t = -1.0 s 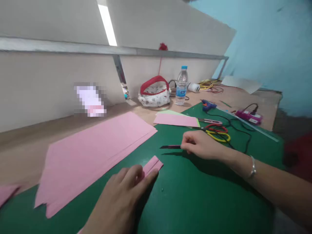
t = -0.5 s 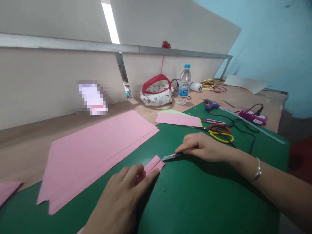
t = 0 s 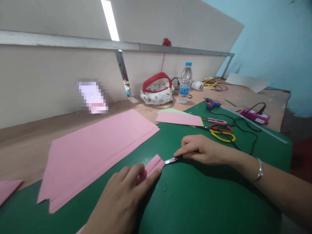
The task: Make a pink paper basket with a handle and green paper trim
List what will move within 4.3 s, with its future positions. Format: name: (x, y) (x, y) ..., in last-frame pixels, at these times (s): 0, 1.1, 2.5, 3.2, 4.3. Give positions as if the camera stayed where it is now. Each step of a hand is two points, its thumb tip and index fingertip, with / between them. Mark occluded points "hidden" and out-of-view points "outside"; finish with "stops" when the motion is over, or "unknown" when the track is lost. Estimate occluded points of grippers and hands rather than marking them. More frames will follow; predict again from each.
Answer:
thin metal cutter blade: (173, 160) (169, 164) (167, 168) (167, 167) (165, 170)
left hand: (140, 187)/(163, 169) (140, 188)/(162, 171) (142, 189)/(165, 172) (150, 185)/(165, 171) (145, 191)/(159, 181)
right hand: (183, 156)/(174, 158) (181, 165)/(172, 167) (179, 170)/(168, 172) stops

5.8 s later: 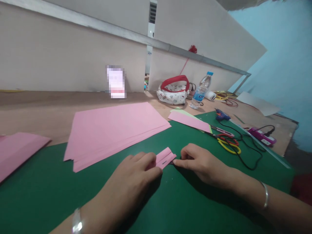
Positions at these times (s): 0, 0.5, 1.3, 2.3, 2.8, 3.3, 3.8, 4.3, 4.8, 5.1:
thin metal cutter blade: (172, 162) (171, 165) (170, 166) (169, 168) (172, 166) (168, 167) (169, 167) (173, 164) (170, 166) (171, 167)
left hand: (155, 177)/(157, 182) (154, 176)/(157, 182) (156, 176)/(157, 182) (157, 172)/(156, 180) (159, 174)/(159, 183) (158, 173)/(165, 175) (157, 173)/(166, 173) (160, 173)/(170, 170) (158, 172)/(170, 163) (158, 172)/(169, 163)
right hand: (181, 166)/(174, 165) (180, 168)/(173, 167) (178, 170)/(174, 169) (177, 170)/(179, 171) (179, 168)/(180, 169) (179, 171)/(170, 171) (178, 169)/(169, 170) (183, 165)/(174, 168) stops

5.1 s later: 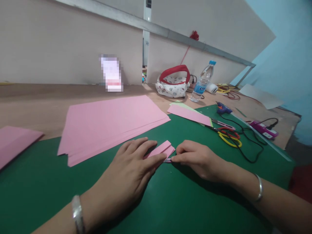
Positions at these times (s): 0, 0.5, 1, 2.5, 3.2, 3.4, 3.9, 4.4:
folded pink paper strip: (157, 151) (156, 151) (157, 151) (146, 160) stops
thin metal cutter blade: (169, 161) (169, 160) (169, 163) (163, 166) (163, 168) stops
left hand: (156, 166)/(168, 157) (156, 165)/(167, 156) (156, 166)/(168, 157) (144, 180)/(159, 165) stops
right hand: (182, 160)/(171, 162) (180, 160)/(172, 164) (180, 162)/(171, 166) (174, 167)/(166, 170) (175, 167)/(167, 173) (175, 168)/(167, 173) (175, 168)/(165, 171) (177, 168)/(168, 172)

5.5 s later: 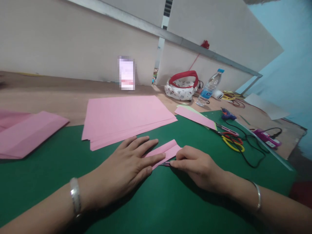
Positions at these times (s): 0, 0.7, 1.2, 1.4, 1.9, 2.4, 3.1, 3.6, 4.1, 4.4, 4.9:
folded pink paper strip: (155, 153) (154, 153) (154, 154) (154, 154) (154, 155) (143, 169) stops
thin metal cutter blade: (168, 164) (164, 166) (163, 167) (164, 168) (160, 170) (159, 171) (159, 173) (159, 173) (159, 175) (155, 175) (154, 179)
left hand: (152, 169)/(166, 157) (153, 168)/(166, 157) (153, 169)/(166, 157) (154, 168)/(166, 157) (154, 168)/(166, 157) (133, 186)/(149, 173) (132, 189)/(140, 186) (137, 180)/(144, 183) (139, 184)/(142, 188) (139, 183)/(139, 189) (140, 184)/(143, 188)
right hand: (179, 165)/(172, 168) (174, 168)/(168, 169) (173, 167)/(165, 169) (174, 170)/(167, 171) (170, 172)/(163, 175) (170, 171)/(161, 175) (172, 173)/(162, 177) (172, 176)/(162, 179) (172, 178)/(163, 184) (169, 178)/(160, 183) (166, 181)/(157, 187)

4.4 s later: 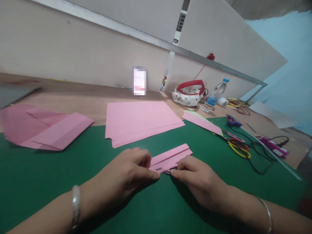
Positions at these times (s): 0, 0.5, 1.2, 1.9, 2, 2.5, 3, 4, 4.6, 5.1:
folded pink paper strip: (158, 164) (158, 164) (158, 163) (161, 166) (161, 166) (155, 169) (154, 170) (157, 163) stops
thin metal cutter blade: (169, 172) (168, 176) (162, 176) (157, 180) (157, 180) (161, 181) (158, 182) (159, 174) (159, 176) (160, 180)
left hand: (156, 178)/(155, 184) (156, 178)/(157, 184) (152, 175)/(159, 177) (150, 174)/(160, 169) (151, 176)/(160, 170) (138, 183)/(148, 178) (138, 185)/(147, 179) (149, 180)/(155, 173) stops
right hand: (181, 176)/(173, 180) (179, 178)/(170, 183) (175, 179)/(166, 183) (170, 183)/(161, 188) (169, 182)/(159, 187) (174, 184)/(163, 186) (171, 185)/(160, 189) (172, 175)/(163, 178) (172, 177)/(162, 181) (171, 180)/(163, 185)

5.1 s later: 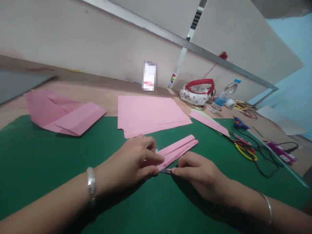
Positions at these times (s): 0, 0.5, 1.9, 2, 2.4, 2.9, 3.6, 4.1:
thin metal cutter blade: (169, 171) (163, 170) (161, 176) (158, 176) (155, 177) (154, 177) (152, 178) (151, 180)
left hand: (158, 170)/(164, 166) (150, 184)/(161, 167) (149, 181)/(164, 165) (147, 181)/(162, 166) (153, 180)/(162, 165) (150, 172)/(161, 168) (156, 170)/(161, 165) (155, 165)/(160, 165)
right hand: (180, 172)/(172, 176) (175, 173)/(166, 175) (175, 179)/(165, 182) (172, 180)/(163, 184) (167, 179)/(160, 184) (166, 181)/(159, 186) (165, 181)/(156, 186) (165, 194)/(159, 188)

